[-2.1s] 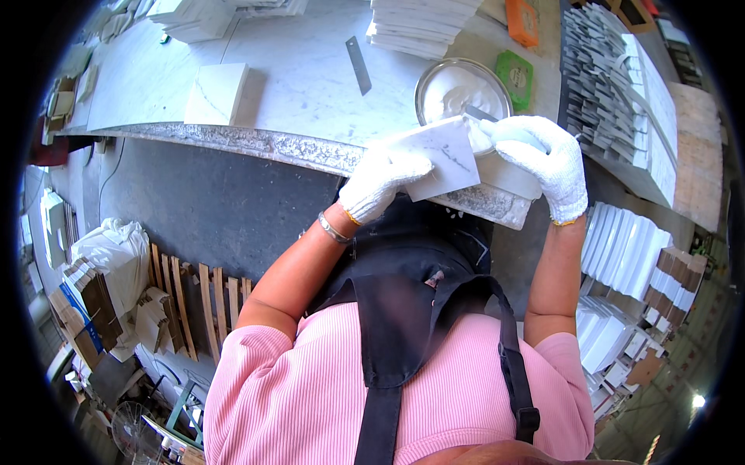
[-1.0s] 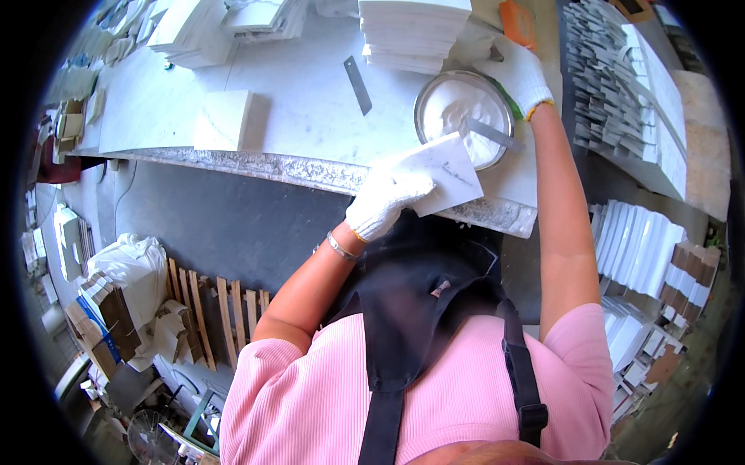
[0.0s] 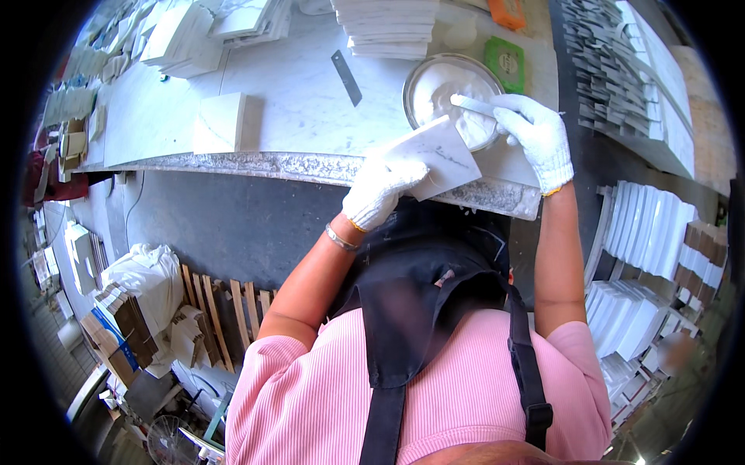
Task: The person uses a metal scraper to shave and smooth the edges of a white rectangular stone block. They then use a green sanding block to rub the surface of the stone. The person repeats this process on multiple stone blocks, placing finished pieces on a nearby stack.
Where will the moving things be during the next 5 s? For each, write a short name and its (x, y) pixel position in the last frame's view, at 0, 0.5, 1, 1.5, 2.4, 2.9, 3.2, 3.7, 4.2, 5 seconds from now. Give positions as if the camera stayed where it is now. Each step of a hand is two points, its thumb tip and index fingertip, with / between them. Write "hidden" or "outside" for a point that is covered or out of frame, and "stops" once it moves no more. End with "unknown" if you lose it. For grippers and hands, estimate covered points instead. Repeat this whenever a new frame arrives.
small translucent glue bottle: (461, 29) (461, 29) (461, 29) (461, 29) (461, 29) (489, 38) (514, 102) (491, 125) stops
right hand: (502, 111)/(494, 102) (514, 124)/(504, 113) (515, 129)/(508, 113) (514, 131)/(507, 115) (500, 49)/(516, 31) (488, 44)/(490, 28) (515, 114)/(510, 89) (505, 136)/(499, 116) stops

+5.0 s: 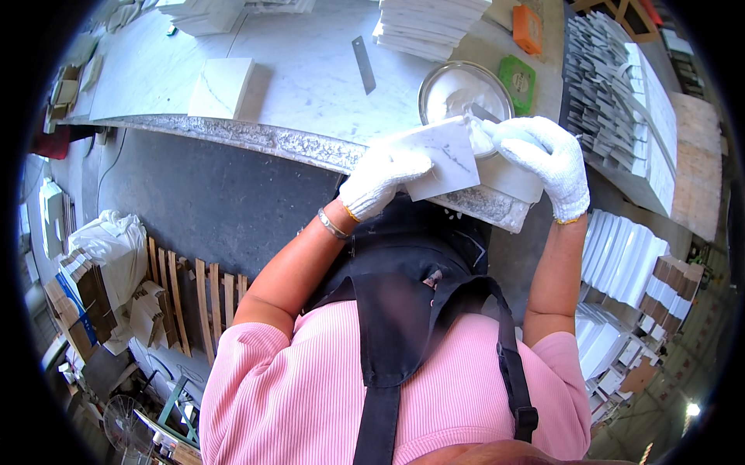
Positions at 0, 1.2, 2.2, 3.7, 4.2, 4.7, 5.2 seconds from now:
flat metal scraper blade: (485, 114) (485, 114) (500, 125) (502, 118) stops
small translucent glue bottle: (502, 135) (479, 42) (482, 42) (482, 42) (482, 42) (521, 86) (507, 133)
right hand: (508, 148)/(504, 131) (485, 57)/(494, 36) (511, 134)/(505, 125) (522, 140)/(519, 124) (504, 59)/(519, 47) (513, 94)/(515, 75) (512, 149)/(508, 130)

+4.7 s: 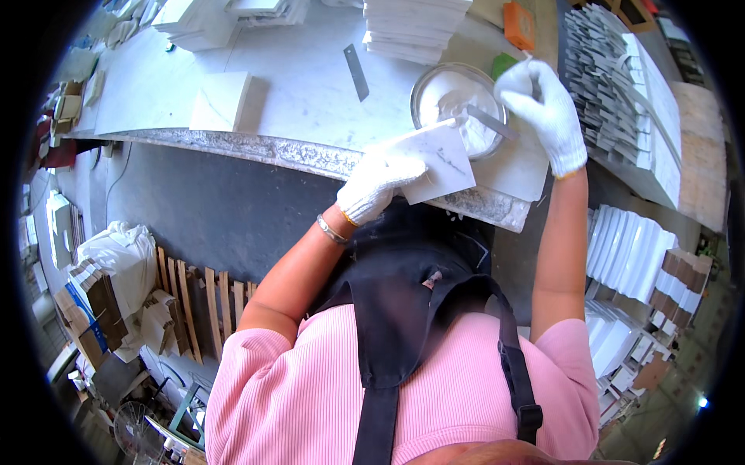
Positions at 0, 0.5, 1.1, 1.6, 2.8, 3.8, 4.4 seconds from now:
white marble tile with dark vein: (434, 162) (435, 161) (434, 162) (435, 161) (435, 164) (434, 162) (413, 152)
flat metal scraper blade: (490, 122) (490, 122) (490, 122) (490, 122) (490, 122) (490, 122) (504, 143)
small translucent glue bottle: (514, 84) (501, 133) (500, 133) (499, 133) (495, 38) (470, 43) (470, 43)
left hand: (422, 168)/(428, 148) (424, 167)/(430, 145) (424, 168)/(430, 147) (423, 168)/(430, 147) (423, 170)/(429, 153) (422, 168)/(428, 148) (403, 140)/(413, 134)
right hand: (507, 92)/(508, 73) (507, 148)/(503, 129) (505, 148)/(500, 130) (505, 147)/(499, 130) (498, 43)/(500, 28) (503, 72)/(510, 59) (497, 130)/(489, 122)

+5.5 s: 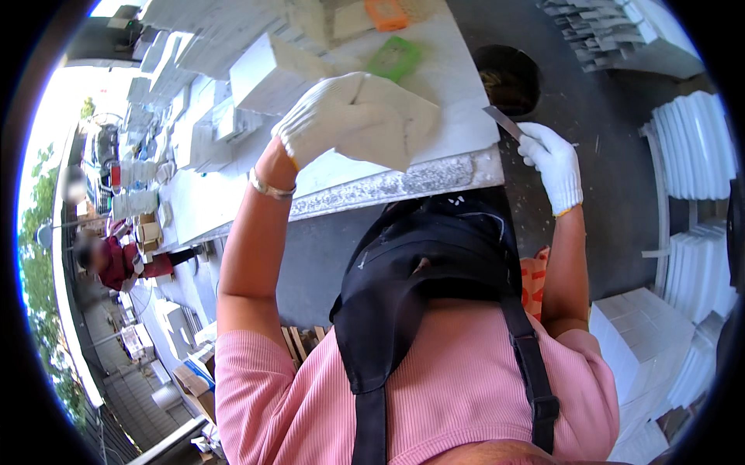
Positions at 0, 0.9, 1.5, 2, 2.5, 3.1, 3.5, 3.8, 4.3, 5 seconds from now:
white marble tile with dark vein: (390, 122) (478, 119) (477, 120) (477, 120) (477, 119) (475, 120) (474, 119) (474, 120) (471, 118) (464, 123)
flat metal scraper blade: (504, 122) (500, 118) (495, 123) (492, 119) (495, 117) (480, 125) (466, 129) (478, 127) (485, 128) (508, 110)
left hand: (384, 112)/(388, 96) (476, 145)/(478, 97) (476, 149)/(472, 98) (479, 151)/(473, 96) (474, 150)/(473, 97) (478, 150)/(473, 96) (476, 148)/(471, 97) (481, 151)/(476, 96) (470, 156)/(441, 102) (472, 154)/(453, 109)
right hand: (525, 140)/(522, 129) (522, 139)/(518, 125) (524, 153)/(521, 135) (512, 154)/(511, 136) (526, 144)/(522, 128) (507, 153)/(503, 135) (498, 152)/(495, 134) (512, 151)/(508, 133) (515, 149)/(512, 131) (533, 135)/(538, 132)

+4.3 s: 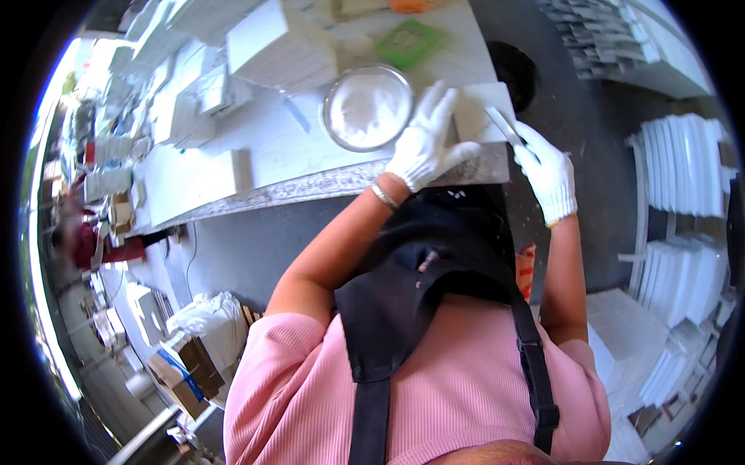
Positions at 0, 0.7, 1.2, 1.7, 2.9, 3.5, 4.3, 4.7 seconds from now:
flat metal scraper blade: (503, 126) (527, 112) (506, 119) (510, 128) (505, 120) (504, 130) (527, 120) (516, 113)
left hand: (477, 151)/(452, 93) (477, 148)/(463, 101) (480, 152)/(458, 102) (479, 152)/(460, 104) (474, 150)/(462, 104) (474, 153)/(463, 107) (478, 155)/(472, 117) (482, 152)/(478, 115)
right hand: (519, 148)/(517, 130) (539, 136)/(543, 134) (523, 138)/(524, 127) (522, 140)/(522, 128) (521, 135)/(519, 125) (513, 138)/(511, 129) (537, 139)/(535, 135) (525, 136)/(523, 112)

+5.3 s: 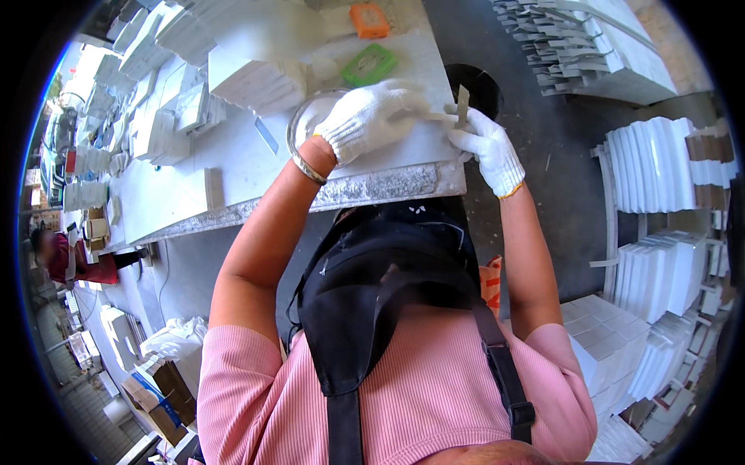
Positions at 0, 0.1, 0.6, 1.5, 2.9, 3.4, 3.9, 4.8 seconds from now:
white marble tile with dark vein: (421, 117) (420, 113) (426, 125) (431, 126) (427, 120) (432, 120) (428, 118) (434, 127)
flat metal scraper blade: (462, 107) (462, 111) (476, 103) (436, 116) (441, 117) (455, 115) (466, 115) (471, 116)
left hand: (409, 118)/(423, 107) (406, 112)/(419, 101) (418, 113)/(429, 100) (414, 118)/(423, 104) (422, 122)/(425, 102) (423, 124)/(420, 104) (424, 116)/(429, 99) (438, 160)/(425, 104)
right hand: (454, 132)/(446, 110) (456, 135)/(448, 118) (493, 113)/(482, 104) (459, 117)/(440, 105) (454, 143)/(451, 116) (463, 136)/(460, 108) (476, 139)/(475, 111) (485, 127)/(478, 111)

